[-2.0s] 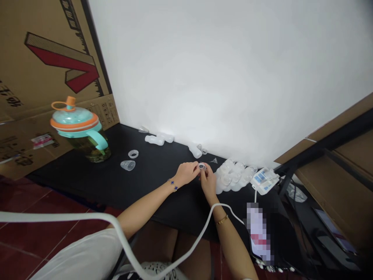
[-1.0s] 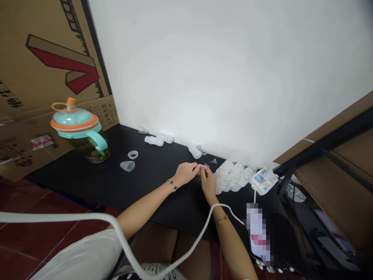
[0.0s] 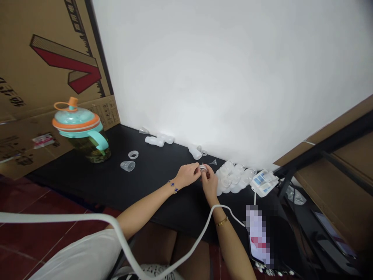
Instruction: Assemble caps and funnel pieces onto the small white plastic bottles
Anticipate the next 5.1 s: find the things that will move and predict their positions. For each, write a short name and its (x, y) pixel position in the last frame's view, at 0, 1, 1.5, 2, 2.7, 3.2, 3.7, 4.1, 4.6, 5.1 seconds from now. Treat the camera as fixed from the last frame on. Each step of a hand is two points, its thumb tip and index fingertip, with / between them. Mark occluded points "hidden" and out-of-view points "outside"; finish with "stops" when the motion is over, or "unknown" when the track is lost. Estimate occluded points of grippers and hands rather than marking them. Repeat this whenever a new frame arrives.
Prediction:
small white plastic bottle: (154, 142) (154, 142) (154, 142) (154, 142) (154, 142) (154, 142) (154, 142) (154, 142) (154, 141) (164, 145)
left hand: (199, 169)/(197, 172) (199, 167)/(198, 169) (199, 166)/(200, 165) (197, 168)/(197, 168) (196, 168)/(196, 170) (197, 168)/(199, 163) (193, 165)/(197, 156) (184, 156)/(182, 146) (168, 145)/(160, 137) (169, 151)/(168, 144)

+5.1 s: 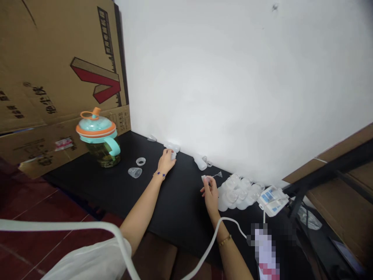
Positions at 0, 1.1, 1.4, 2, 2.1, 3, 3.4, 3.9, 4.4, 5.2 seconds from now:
small white plastic bottle: (171, 154) (195, 168) (193, 169) (194, 178) (193, 179) (196, 181) stops
left hand: (175, 160)/(174, 152) (196, 164)/(197, 164) (196, 167)/(196, 164) (198, 175)/(198, 177) (198, 175)/(198, 177) (200, 177)/(199, 179) (200, 177)/(199, 179) (201, 177)/(200, 180) (201, 178)/(202, 177) (204, 181)/(204, 177)
right hand: (205, 179)/(205, 177) (212, 176)/(203, 181) (212, 177)/(203, 181) (213, 177)/(205, 179) (212, 177)/(205, 178) stops

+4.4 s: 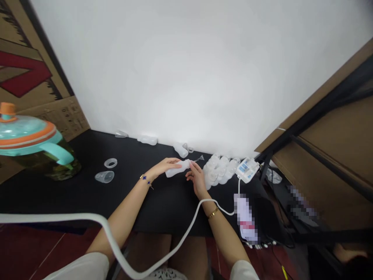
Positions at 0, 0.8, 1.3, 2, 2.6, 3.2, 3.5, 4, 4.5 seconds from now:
left hand: (182, 166)/(183, 164) (185, 168)/(186, 164) (186, 171)/(186, 163) stops

